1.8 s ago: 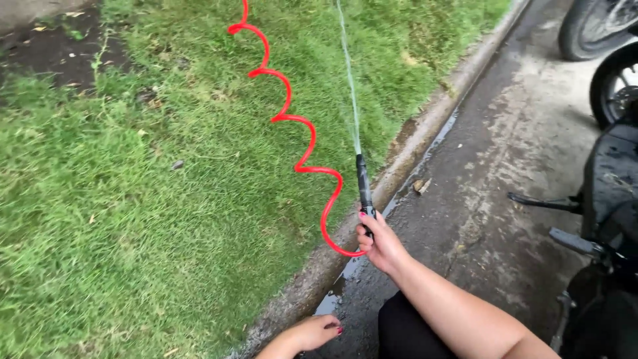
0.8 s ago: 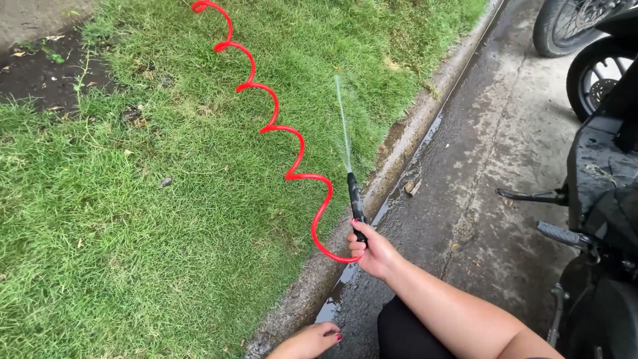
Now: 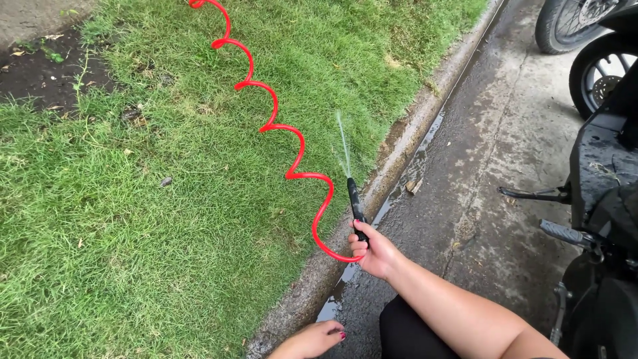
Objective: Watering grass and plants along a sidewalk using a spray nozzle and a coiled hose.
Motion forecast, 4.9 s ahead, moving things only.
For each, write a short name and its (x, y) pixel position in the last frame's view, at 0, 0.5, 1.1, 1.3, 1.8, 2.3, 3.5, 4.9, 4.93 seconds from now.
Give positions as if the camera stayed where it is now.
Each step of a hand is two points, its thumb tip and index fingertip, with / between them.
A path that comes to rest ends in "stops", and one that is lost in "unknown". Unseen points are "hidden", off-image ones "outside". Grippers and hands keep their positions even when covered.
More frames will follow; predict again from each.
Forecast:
black spray nozzle: (357, 208) (355, 211) (355, 211) (357, 217) (352, 210) (355, 216) (323, 217) (323, 214) (323, 212)
red coiled hose: (284, 127) (285, 128) (286, 129) (286, 130) (283, 130) (287, 128) (274, 154) (275, 148) (275, 148)
left hand: (345, 335)/(343, 331) (345, 335)/(344, 332) (345, 335)/(346, 330) (347, 335)/(347, 329) (349, 336)/(348, 331) (350, 336)/(350, 331) (340, 320)/(344, 317) stops
right hand: (355, 224)/(353, 225) (355, 224)/(351, 227) (356, 225)/(353, 227) (358, 228)/(353, 230) (355, 226)/(352, 227) (358, 228)/(352, 231) (336, 248)/(333, 231) (338, 248)/(335, 222) (338, 247)/(335, 220)

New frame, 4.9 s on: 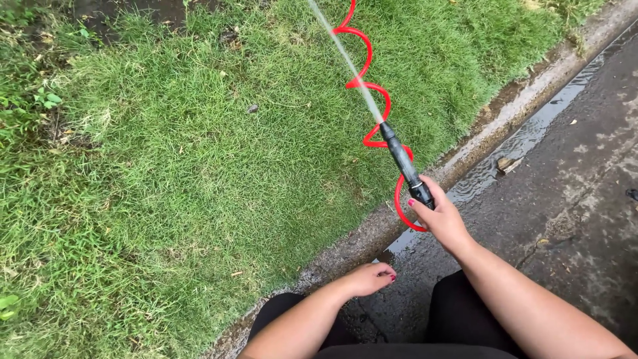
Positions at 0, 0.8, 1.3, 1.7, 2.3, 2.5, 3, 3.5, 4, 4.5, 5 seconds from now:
black spray nozzle: (405, 165) (408, 163) (406, 162) (409, 163) (402, 169) (388, 186) (382, 202) (378, 209) (374, 223) (372, 224) (384, 208)
red coiled hose: (369, 85) (369, 81) (367, 81) (368, 83) (368, 88) (372, 104) (373, 105) (371, 108) (373, 110) (373, 109) (385, 106)
left hand: (393, 277)/(396, 276) (395, 278)/(399, 276) (395, 278)/(397, 277) (394, 278)/(396, 277) (395, 279)/(398, 277) (395, 279)/(397, 278) (394, 281)/(396, 280) (392, 279)/(393, 280) (351, 218)/(346, 211) (334, 213)/(327, 205) (349, 219)/(348, 211)
right hand: (413, 204)/(415, 176) (412, 201)/(419, 172) (411, 201)/(417, 174) (412, 201)/(417, 174) (408, 207)/(409, 181) (403, 218)/(404, 177) (401, 225)/(390, 199) (395, 228)/(384, 207) (397, 237)/(382, 222) (394, 240)/(378, 222) (403, 229)/(391, 210)

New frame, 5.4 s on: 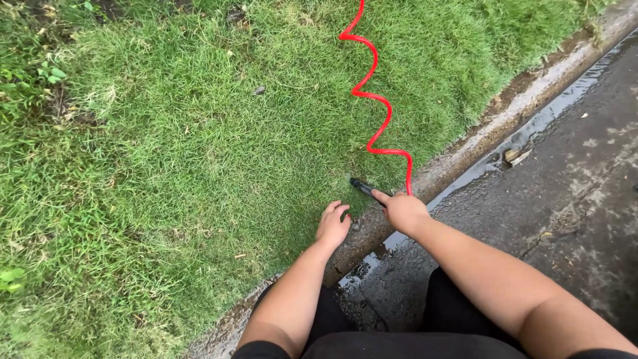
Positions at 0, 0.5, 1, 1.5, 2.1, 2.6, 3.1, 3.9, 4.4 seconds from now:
black spray nozzle: (370, 191) (352, 205) (366, 197) (319, 228) hidden hidden hidden hidden hidden
red coiled hose: (371, 96) (361, 94) (370, 95) (321, 45) hidden hidden hidden hidden hidden
left hand: (350, 218)/(350, 208) (332, 209)/(326, 192) (323, 206)/(316, 196) (299, 209)/(296, 208) outside outside/(43, 293) outside outside outside
right hand: (384, 210)/(375, 192) (370, 221)/(358, 203) (380, 221)/(371, 204) (351, 255)/(331, 230) unknown

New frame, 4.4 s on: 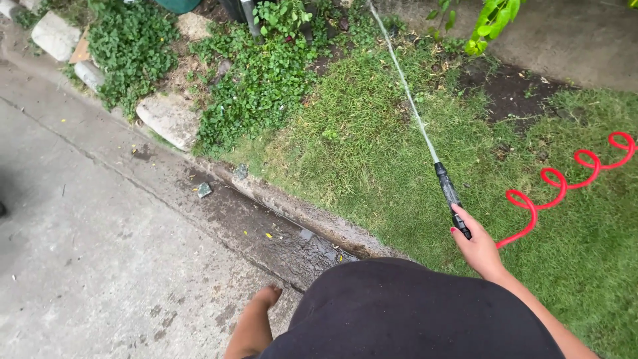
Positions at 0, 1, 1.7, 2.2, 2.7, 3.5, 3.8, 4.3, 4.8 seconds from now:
black spray nozzle: (452, 198) (458, 201) (455, 192) (455, 189) (449, 189) (474, 182) (453, 187) (442, 199) (489, 240)
red coiled hose: (562, 184) (566, 191) (564, 189) (565, 185) (563, 184) (567, 186) (575, 182) (594, 158) (575, 193)
left hand: (282, 285)/(275, 284) (288, 284)/(284, 287) (286, 288)/(284, 292) (283, 289)/(280, 292) (284, 289)/(280, 292) (287, 289)/(280, 288) (338, 216)/(334, 219) (460, 205)/(466, 219) (495, 255)/(483, 270)
right hand: (455, 231)/(452, 205) (458, 233)/(460, 205) (456, 225)/(457, 198) (455, 223)/(456, 195) (451, 221)/(450, 193) (466, 215)/(475, 186) (448, 217)/(456, 191) (434, 231)/(452, 212) (482, 250)/(491, 246)

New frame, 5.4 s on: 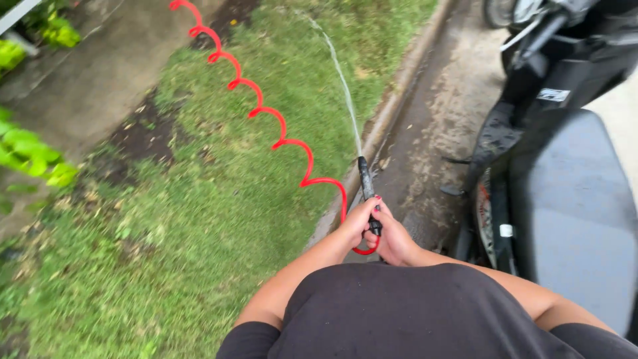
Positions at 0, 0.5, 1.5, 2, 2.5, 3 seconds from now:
black spray nozzle: (368, 189) (428, 132) (403, 140) (402, 140) (397, 134) (399, 135)
red coiled hose: (263, 111) (297, 30) (304, 72) stops
left hand: (382, 200)/(379, 213) (441, 142)/(442, 157) (421, 149)/(421, 159) (419, 150)/(418, 161) (417, 144)/(412, 157) (417, 143)/(413, 156)
right hand: (372, 211)/(373, 196) (435, 150)/(435, 140) (416, 144)/(411, 144) (416, 150)/(410, 146) (413, 148)/(406, 138) (414, 149)/(408, 139)

